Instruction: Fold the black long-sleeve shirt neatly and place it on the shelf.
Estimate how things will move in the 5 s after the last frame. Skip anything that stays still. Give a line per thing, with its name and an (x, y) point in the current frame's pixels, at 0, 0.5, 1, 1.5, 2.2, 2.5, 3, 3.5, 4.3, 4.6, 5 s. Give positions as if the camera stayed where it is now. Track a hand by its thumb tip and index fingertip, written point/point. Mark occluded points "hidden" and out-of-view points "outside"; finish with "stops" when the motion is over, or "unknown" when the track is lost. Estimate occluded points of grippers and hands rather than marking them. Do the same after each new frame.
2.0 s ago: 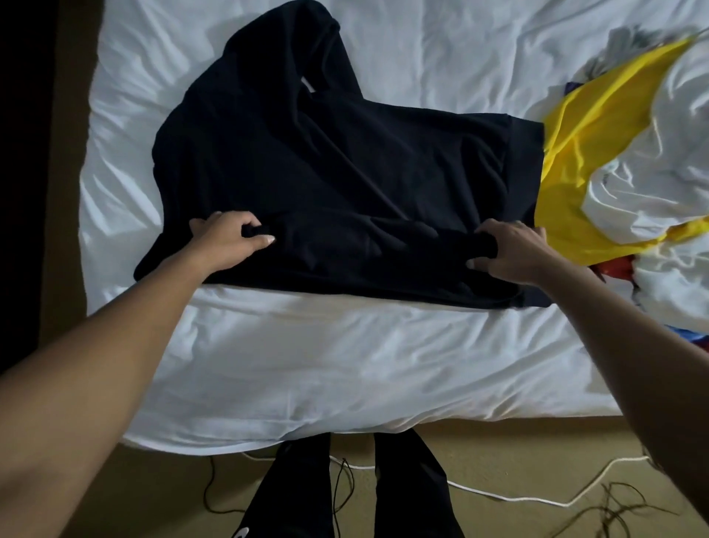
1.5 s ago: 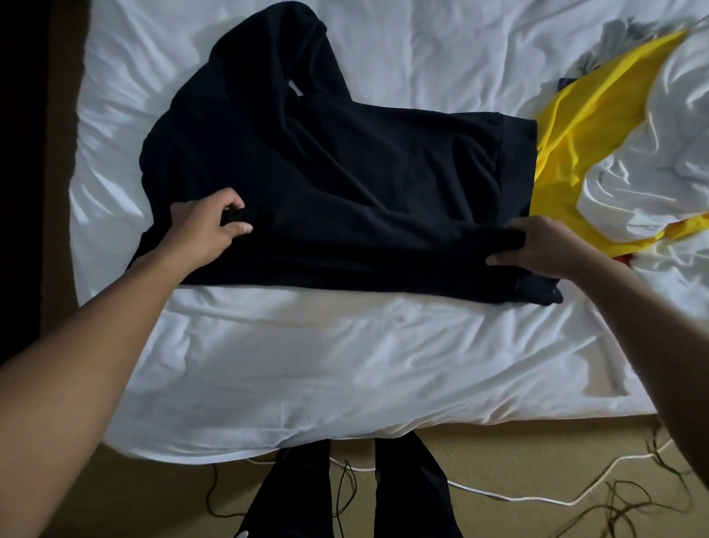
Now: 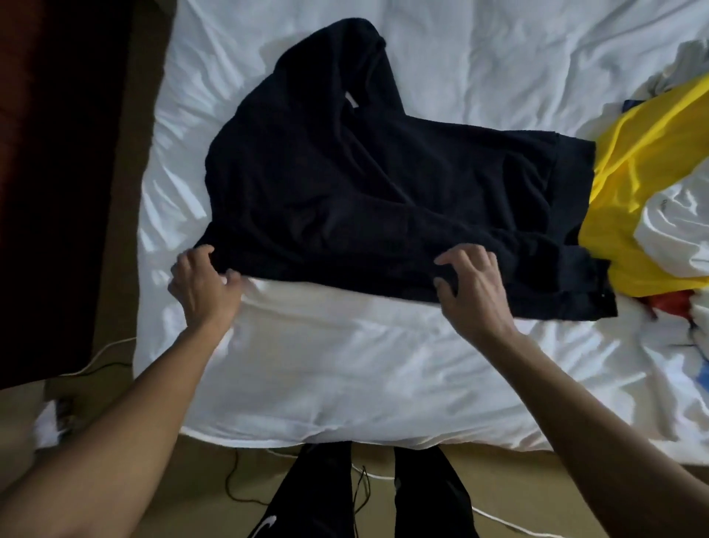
black long-sleeve shirt: (382, 205) (366, 203) (351, 206) (364, 202) (367, 206) (381, 207) (383, 208) (375, 213) (365, 207) (375, 202) (377, 211)
left hand: (230, 276)/(213, 255) (195, 266)/(188, 263) (183, 275)/(181, 259) (204, 231)/(202, 237) (285, 242)/(288, 224) (328, 145)/(330, 129) (329, 111)/(334, 107) (272, 109)/(260, 114) (279, 76)/(271, 91) (258, 84)/(251, 71) (334, 117)/(331, 107)
right hand: (443, 284)/(442, 263) (310, 274)/(301, 259) (290, 293)/(286, 288) (352, 222)/(362, 219) (448, 243)/(462, 221) (511, 168)/(520, 137) (538, 147)/(546, 139) (380, 105)/(393, 115) (388, 82)/(397, 81) (444, 146)/(448, 136) (520, 159)/(525, 144)

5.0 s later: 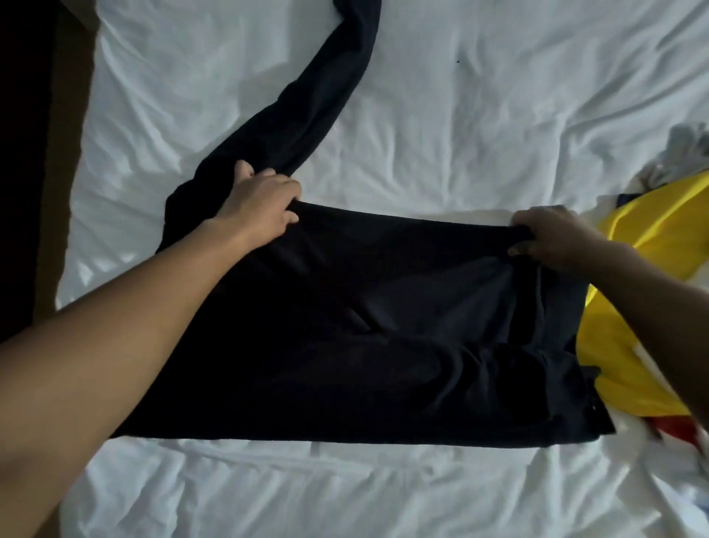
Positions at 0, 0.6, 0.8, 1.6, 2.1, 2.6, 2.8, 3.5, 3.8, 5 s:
black long-sleeve shirt: (354, 316) (353, 344) (350, 349) (347, 362) (333, 358) (333, 375) (343, 373) (344, 370) (338, 370) (345, 367)
left hand: (298, 212)/(294, 199) (244, 323)/(267, 296) (243, 348)/(269, 307) (249, 346)/(267, 316) (196, 274)/(194, 286) (155, 319)/(151, 325) (176, 321)/(164, 324) (170, 342)/(174, 334) (158, 307)/(173, 304) (173, 304)/(173, 305)
right hand: (512, 255)/(516, 237) (553, 355)/(535, 329) (558, 378)/(537, 331) (408, 324)/(408, 298) (266, 183)/(284, 183) (385, 382)/(375, 366) (398, 408)/(411, 369) (453, 421)/(439, 361) (427, 375)/(429, 339) (404, 322)/(407, 325)

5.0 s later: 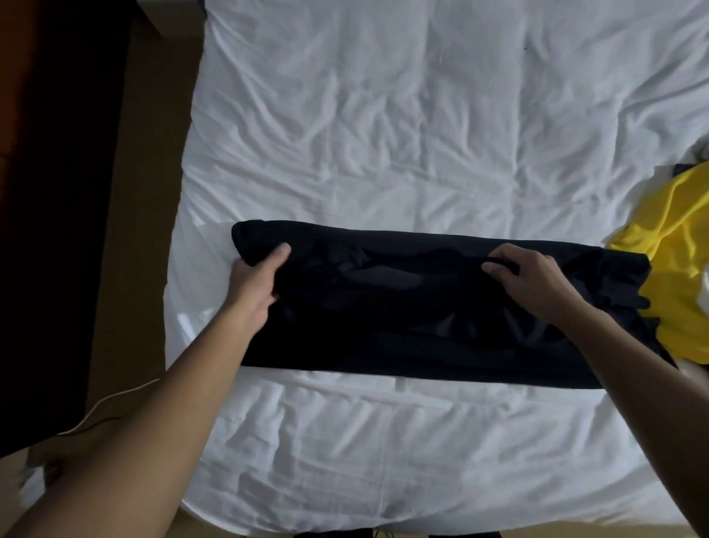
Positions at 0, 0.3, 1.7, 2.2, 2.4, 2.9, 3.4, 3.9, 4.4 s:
left hand: (285, 244)/(277, 250) (274, 254)/(256, 259) (306, 281)/(325, 265) (305, 251)/(305, 257) (309, 267)/(304, 263) (294, 258)/(295, 257) (314, 249)/(308, 247) (390, 282)/(388, 246) (430, 291)/(427, 249)
right hand: (487, 266)/(488, 269) (507, 260)/(505, 258) (494, 321)/(474, 297) (514, 291)/(505, 273) (532, 286)/(532, 277) (552, 281)/(566, 282) (573, 263)/(575, 261) (596, 281)/(584, 283) (473, 289)/(482, 253)

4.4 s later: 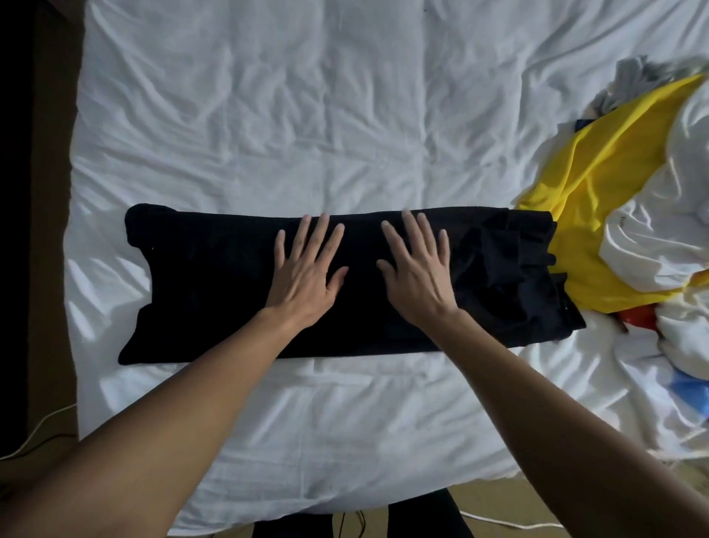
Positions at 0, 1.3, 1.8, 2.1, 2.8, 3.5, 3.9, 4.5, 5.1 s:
black long-sleeve shirt: (349, 283) (347, 286) (339, 291) (288, 291) (278, 291) (273, 293) (281, 286) (257, 296) (186, 300)
left hand: (342, 268)/(336, 225) (517, 331)/(534, 314) (479, 341)/(471, 326) (344, 340)/(331, 341) (308, 333)/(286, 331) (377, 340)/(359, 303) (392, 350)/(364, 313) (317, 362)/(318, 316) (110, 351)/(138, 351)
right hand: (384, 262)/(391, 225) (508, 246)/(518, 229) (468, 222)/(472, 203) (347, 229)/(359, 226) (317, 218)/(325, 209) (360, 248)/(346, 228) (394, 219)/(402, 192) (330, 182)/(325, 176) (151, 224)/(156, 221)

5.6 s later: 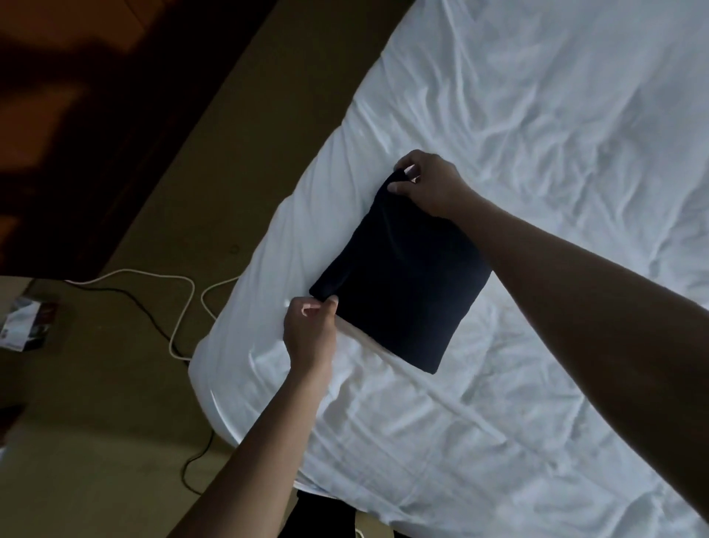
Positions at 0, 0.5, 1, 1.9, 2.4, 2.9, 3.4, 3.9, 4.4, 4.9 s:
black long-sleeve shirt: (401, 277) (445, 244) (506, 317) (532, 360) (556, 377) (581, 426) (566, 424) (553, 416) (558, 426) (555, 424)
left hand: (334, 296)/(324, 307) (387, 247)/(370, 239) (472, 420)/(509, 410) (492, 367)/(465, 371) (529, 354)/(510, 332) (538, 426)/(481, 403) (538, 351)/(512, 341) (522, 322)/(509, 316) (515, 328)/(504, 322) (502, 323)/(499, 323)
right hand: (389, 186)/(399, 172) (478, 164)/(468, 145) (621, 321)/(602, 312) (553, 392)/(557, 385) (621, 388)/(660, 360) (652, 475)/(656, 480) (651, 409)/(633, 409) (642, 392)/(628, 387) (627, 375)/(648, 354) (525, 341)/(529, 339)

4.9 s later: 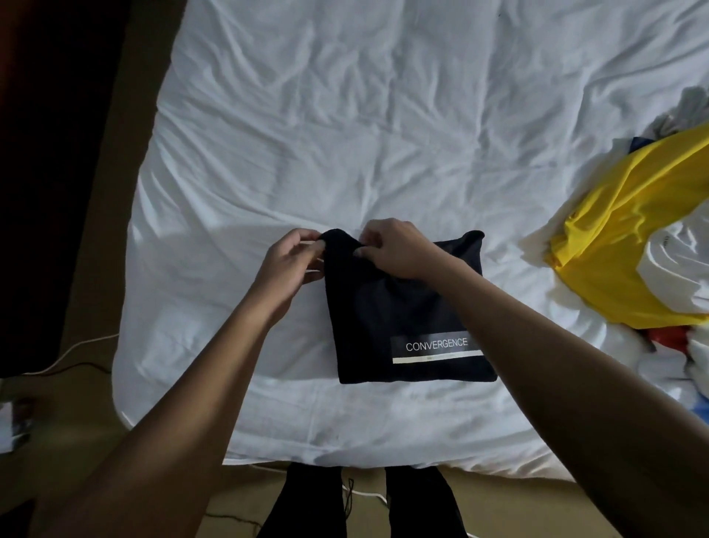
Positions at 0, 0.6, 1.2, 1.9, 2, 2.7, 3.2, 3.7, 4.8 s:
black long-sleeve shirt: (408, 313) (408, 306) (407, 311) (412, 306) (414, 309) (407, 313) (401, 319) (424, 310) (419, 314)
left hand: (320, 243)/(325, 244) (343, 259)/(343, 259) (331, 258)/(341, 267) (341, 247)/(346, 266) (346, 256)/(329, 273) (343, 312)/(342, 325) (341, 328)/(336, 348) (353, 261)/(360, 265) (471, 234)/(450, 235)
right hand: (357, 251)/(364, 248) (373, 229)/(378, 231) (479, 264)/(473, 274) (458, 262)/(471, 270) (478, 262)/(464, 279) (471, 305)/(477, 319) (471, 323)/(476, 336) (493, 262)/(481, 272) (488, 271)/(468, 264)

